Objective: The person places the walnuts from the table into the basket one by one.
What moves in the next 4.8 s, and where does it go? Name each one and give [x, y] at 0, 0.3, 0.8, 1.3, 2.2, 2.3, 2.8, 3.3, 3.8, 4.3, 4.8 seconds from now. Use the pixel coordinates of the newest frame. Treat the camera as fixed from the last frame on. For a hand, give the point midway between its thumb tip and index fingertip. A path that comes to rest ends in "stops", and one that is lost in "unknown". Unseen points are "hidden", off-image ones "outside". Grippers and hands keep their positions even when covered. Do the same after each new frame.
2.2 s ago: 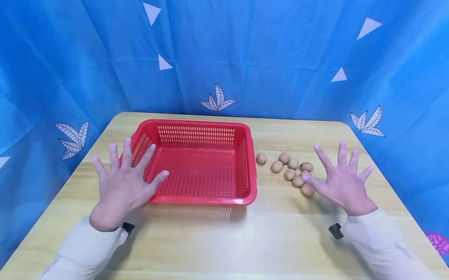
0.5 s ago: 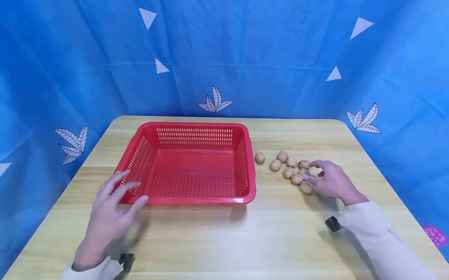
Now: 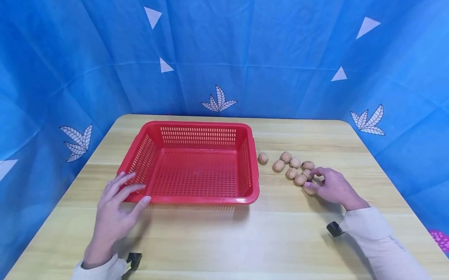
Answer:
light brown walnut: [309, 189] [309, 189] [310, 190] [311, 182] [307, 162] [307, 159] [295, 147] [280, 142] [266, 140] [255, 138] [240, 138]
right hand: [305, 181] [305, 183] [304, 186] [305, 179] [302, 158] [301, 156] [289, 146] [277, 140] [262, 138] [248, 137] [235, 136]

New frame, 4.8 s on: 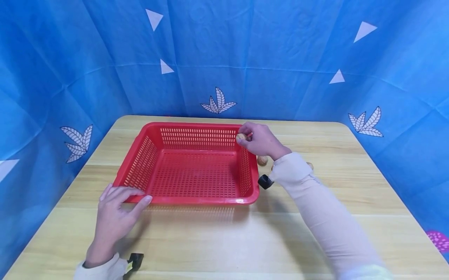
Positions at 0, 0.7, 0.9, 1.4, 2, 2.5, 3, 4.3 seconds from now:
light brown walnut: [241, 139] [227, 143] [225, 142] [201, 167] stops
light brown walnut: [307, 167] [307, 167] [307, 167] [307, 167] [307, 167] [307, 167] [307, 167] [305, 158]
right hand: [235, 137] [221, 144] [219, 145] [223, 140] [253, 135] [282, 144] [297, 155] [297, 156]

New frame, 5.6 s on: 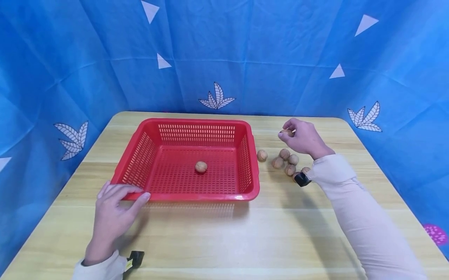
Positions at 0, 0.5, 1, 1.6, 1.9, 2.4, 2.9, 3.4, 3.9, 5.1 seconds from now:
light brown walnut: [286, 135] [272, 135] [259, 133] [249, 131] [240, 134] [228, 140] [207, 168] stops
left hand: [142, 193] [142, 193] [141, 193] [141, 193] [140, 194] [128, 192] [129, 190] [136, 191] stops
right hand: [280, 132] [266, 132] [253, 131] [241, 131] [232, 133] [220, 140] [222, 136] [246, 131] [268, 135] [299, 163]

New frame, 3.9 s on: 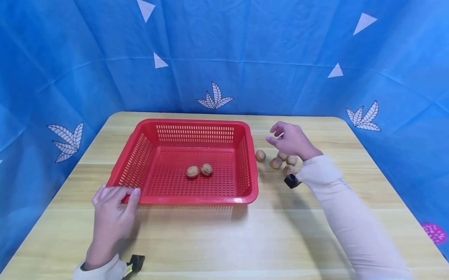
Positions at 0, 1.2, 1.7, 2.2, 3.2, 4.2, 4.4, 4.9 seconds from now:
light brown walnut: [307, 172] [307, 172] [307, 172] [307, 167] [296, 153] [276, 141] [271, 140] [258, 137]
right hand: [267, 136] [298, 163] [299, 169] [299, 163] [289, 148] [269, 137] [264, 136] [251, 133]

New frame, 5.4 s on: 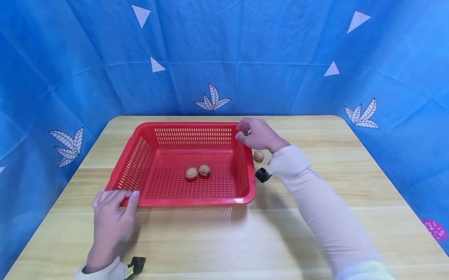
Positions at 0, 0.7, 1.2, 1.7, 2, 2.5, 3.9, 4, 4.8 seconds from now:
light brown walnut: [241, 137] [224, 141] [207, 195] stops
right hand: [234, 134] [219, 140] [217, 141] [228, 136] [243, 133] [263, 136] [286, 155] [286, 156] [285, 148]

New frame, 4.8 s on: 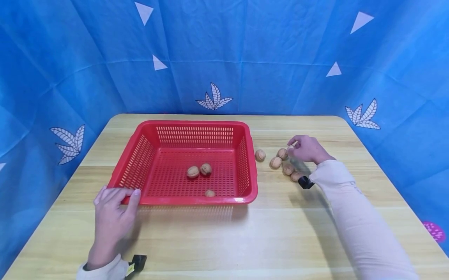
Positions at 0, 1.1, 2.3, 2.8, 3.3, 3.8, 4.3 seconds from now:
light brown walnut: [292, 151] [277, 136] [246, 132] [237, 136] [230, 142] [224, 178] [224, 178]
right hand: [286, 148] [271, 133] [240, 131] [231, 134] [226, 137] [234, 135] [255, 136]

